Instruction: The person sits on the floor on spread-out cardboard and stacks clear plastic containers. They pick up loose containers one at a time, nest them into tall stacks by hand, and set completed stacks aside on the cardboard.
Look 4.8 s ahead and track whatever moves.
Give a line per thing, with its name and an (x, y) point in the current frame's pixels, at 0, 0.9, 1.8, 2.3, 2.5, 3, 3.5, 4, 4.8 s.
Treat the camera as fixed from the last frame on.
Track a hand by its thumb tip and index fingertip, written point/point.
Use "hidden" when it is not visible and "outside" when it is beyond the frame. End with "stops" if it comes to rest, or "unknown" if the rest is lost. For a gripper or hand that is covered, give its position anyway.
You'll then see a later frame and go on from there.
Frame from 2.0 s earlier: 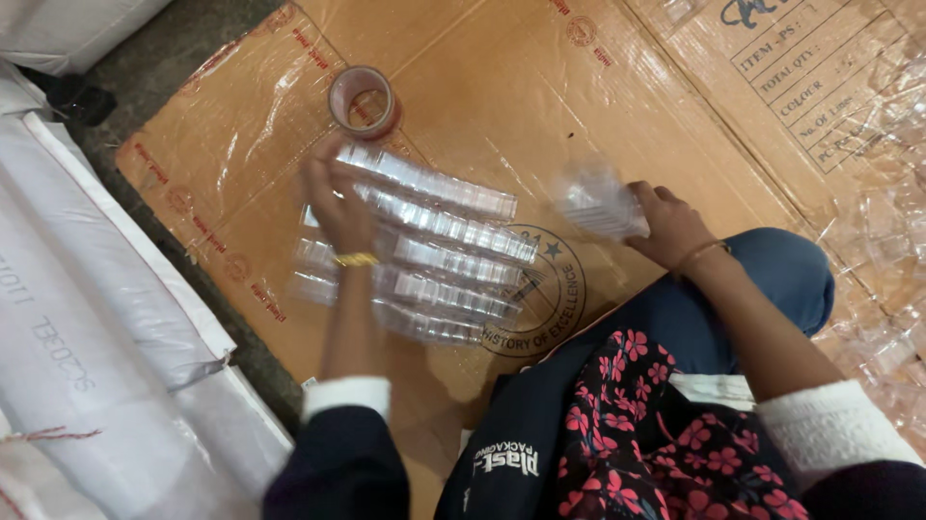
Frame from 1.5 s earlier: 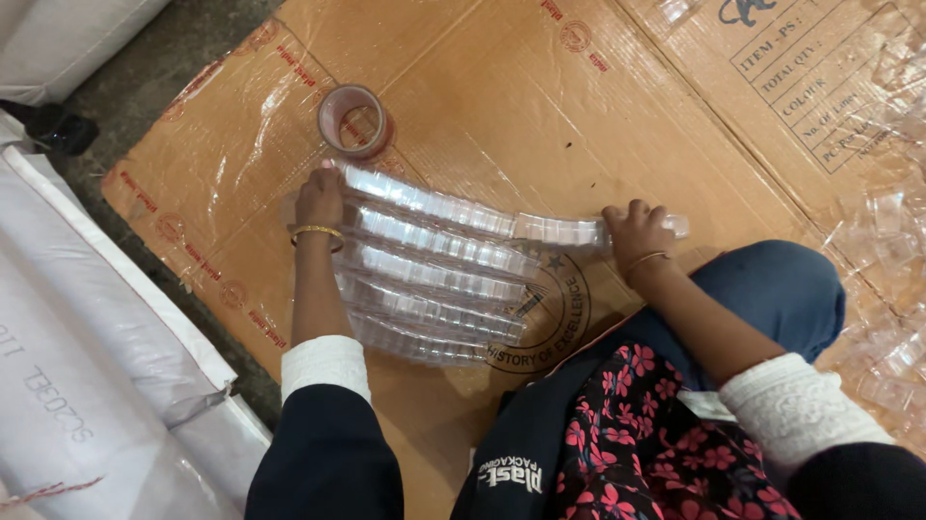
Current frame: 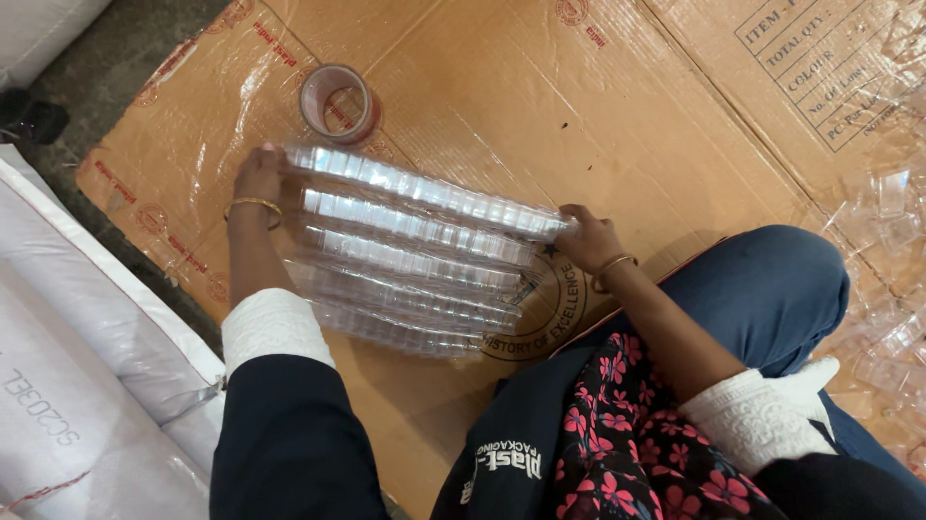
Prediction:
long stack of clear containers: (420, 189) (470, 231) hidden hidden hidden hidden hidden hidden hidden
left hand: (274, 128)/(285, 138) (878, 196)/outside (768, 334)/(835, 316) outside outside outside (771, 180)/(763, 126) (921, 213)/(906, 181) outside
right hand: (552, 235)/(561, 203) outside (865, 367)/outside (858, 394)/(915, 415) (858, 399)/(921, 424) (851, 384)/(906, 393) (851, 357)/(901, 351) (906, 386)/(919, 385) (912, 399)/(905, 394)

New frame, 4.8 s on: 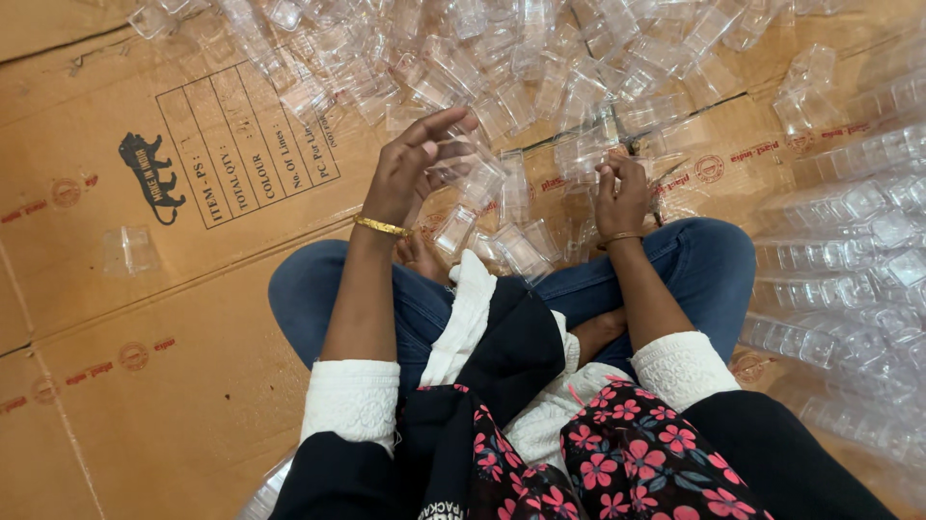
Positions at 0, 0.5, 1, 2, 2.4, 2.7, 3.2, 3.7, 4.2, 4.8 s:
stack of nested clear containers: (460, 163) (455, 151) (474, 165) (480, 175) (481, 160) (444, 145) (564, 179) (569, 177) (570, 173) (576, 169)
clear plastic container: (582, 159) (590, 165) (596, 165) (560, 144) hidden hidden hidden hidden hidden hidden
left hand: (431, 143)/(457, 112) (410, 133)/(443, 149) (430, 130)/(462, 177) (502, 162)/(487, 130) (484, 133)/(479, 108) (426, 102)/(436, 103) (508, 174)/(507, 166) (513, 176)/(514, 163) (511, 173)/(511, 163) (517, 169)/(515, 174)
right hand: (604, 158)/(600, 158) (616, 173)/(610, 172) (618, 185)/(610, 187) (592, 150)/(582, 148) (532, 176)/(525, 162) (516, 230)/(507, 188) (600, 179)/(595, 174) (597, 175)/(600, 172) (605, 174)/(604, 168) (612, 155)/(615, 145)

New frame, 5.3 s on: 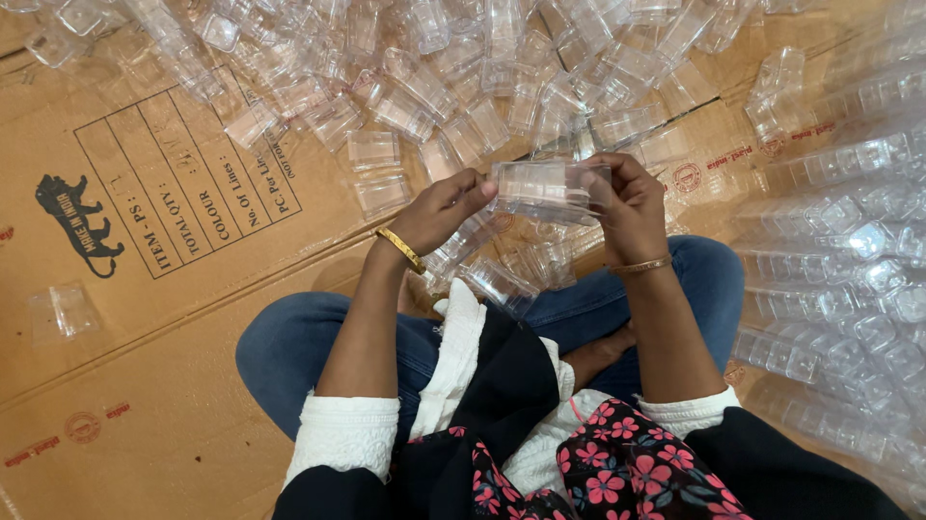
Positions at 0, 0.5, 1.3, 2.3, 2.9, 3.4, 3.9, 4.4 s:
stack of nested clear containers: (550, 189) (547, 200) (596, 189) (525, 263) (541, 242) (546, 239) (559, 238) (592, 226)
clear plastic container: hidden hidden hidden (466, 241) (468, 226) (472, 227) (480, 271) (511, 263)
left hand: (492, 187)/(483, 206) (497, 195)/(492, 207) (485, 185)/(467, 186) (446, 210)/(449, 171) (475, 202)/(470, 191) (478, 202)/(465, 184) (495, 245)/(502, 232) (506, 249)/(518, 256)
right hand: (589, 176)/(588, 166) (584, 189)/(574, 190) (627, 187)/(616, 186) (557, 244)/(554, 243) (572, 231)/(560, 229) (575, 229)/(568, 227) (599, 222)/(588, 209) (610, 202)/(599, 199)

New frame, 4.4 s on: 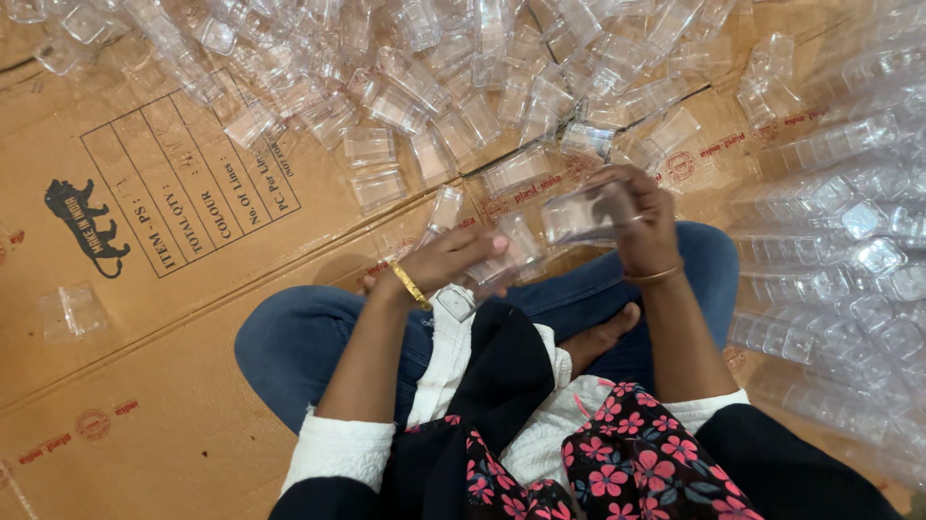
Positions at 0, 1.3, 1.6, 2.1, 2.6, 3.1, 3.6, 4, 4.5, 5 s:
stack of nested clear containers: (586, 215) (616, 156) (595, 164) (505, 240) (395, 170) (452, 194) (447, 209) (461, 222) (572, 195) (588, 192)
clear plastic container: (503, 250) hidden hidden (214, 397) stops
clear plastic container: hidden hidden hidden hidden hidden hidden hidden hidden (402, 184) (174, 401)
clear plastic container: hidden (463, 265) (463, 265) (462, 259) (461, 253) (485, 176) (519, 134) (517, 170) hidden hidden
left hand: (501, 240)/(514, 247) (243, 351)/(231, 354) (276, 218)/(254, 203) (510, 247)/(507, 193) (368, 131)/(376, 138) (446, 160)/(458, 144) (432, 157)/(466, 146) (460, 177)/(483, 177) (386, 169)/(394, 141) (194, 398)/(171, 376)
right hand: (603, 191)/(592, 189) (615, 183)/(604, 178) (594, 198)/(583, 184) (536, 226)/(519, 231) (469, 271)/(465, 231) (501, 173)/(490, 175) (540, 129)/(542, 127) (539, 142)/(533, 133) (595, 179)/(593, 172) (608, 176)/(608, 173)

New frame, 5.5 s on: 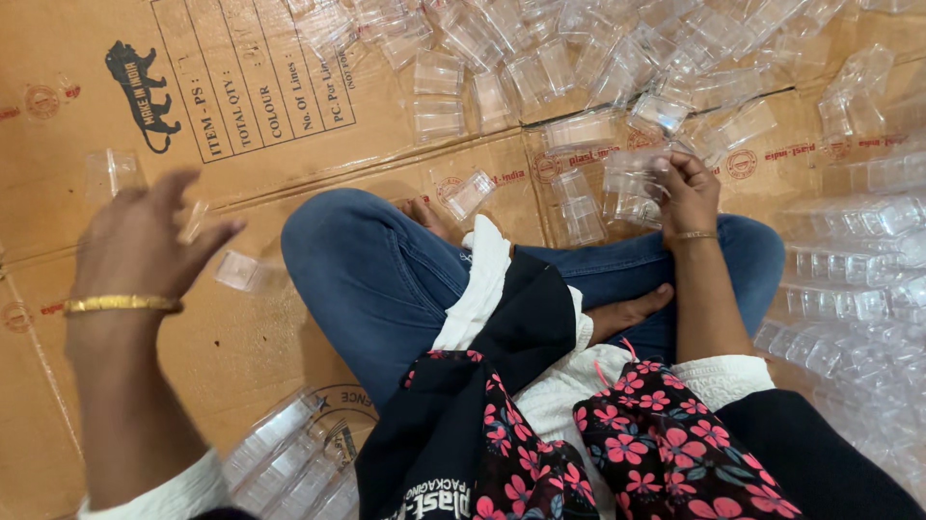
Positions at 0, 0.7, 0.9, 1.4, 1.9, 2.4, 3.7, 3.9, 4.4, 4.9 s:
stack of nested clear containers: (637, 175) (437, 120) (477, 174) (503, 175) (521, 171) (548, 131) (558, 118) (557, 129) (625, 144) (595, 164)
clear plastic container: (469, 195) (464, 208) (550, 132) (572, 129) (618, 102) hidden hidden hidden hidden hidden
left hand: (244, 232)/(199, 182) (436, 94)/(442, 88) (491, 133)/(488, 110) (510, 137)/(524, 117) (535, 141)/(539, 128) (547, 109)/(548, 71) (556, 100)/(525, 35) (550, 96)/(517, 34) (584, 170)/(602, 112) (584, 170)/(586, 109)
right hand: (658, 159)/(659, 156) (479, 214)/(457, 187) (536, 133)/(549, 119) (592, 130)/(603, 117) (635, 117)/(629, 100) (629, 135)/(622, 113) (562, 202)/(586, 132) (569, 218)/(594, 144) (667, 137)/(728, 84) (611, 178)/(658, 127)

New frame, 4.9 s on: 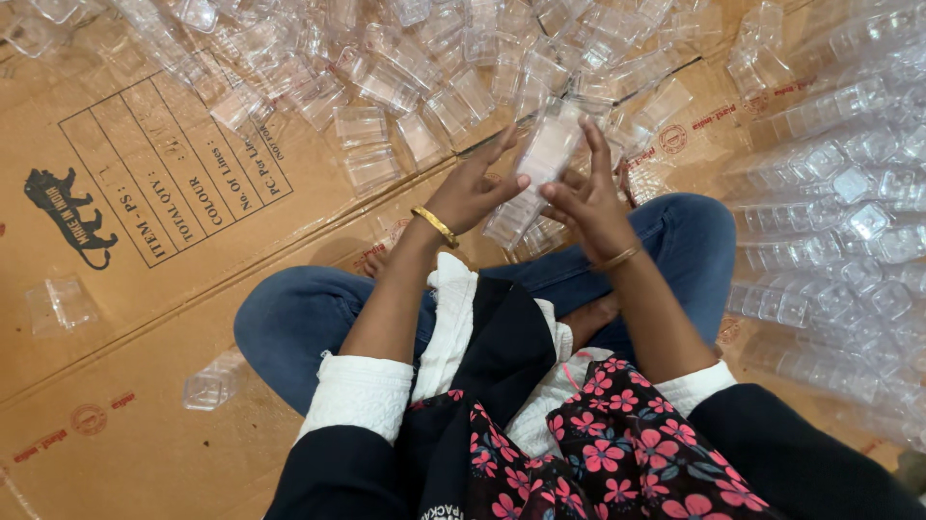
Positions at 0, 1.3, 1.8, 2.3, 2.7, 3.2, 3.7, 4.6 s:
stack of nested clear containers: (535, 173) (478, 163) (494, 198) (498, 209) (504, 213) (505, 216) (487, 150) (464, 126)
clear plastic container: hidden (580, 127) (629, 131) (600, 142) (590, 137) (583, 142) hidden hidden
left hand: (525, 182)/(513, 123) (479, 151)/(451, 90) (485, 141)/(494, 130) (497, 149)/(512, 149) (508, 157)/(518, 156) (506, 153)/(519, 145) (464, 111)/(455, 72) (432, 86)/(399, 55)
right hand: (553, 184)/(585, 124) (597, 153)/(594, 120) (632, 155)/(660, 101) (622, 146)/(614, 109) (623, 147)/(613, 104) (601, 114)/(597, 107) (535, 155)/(531, 130) (498, 213)/(484, 181)

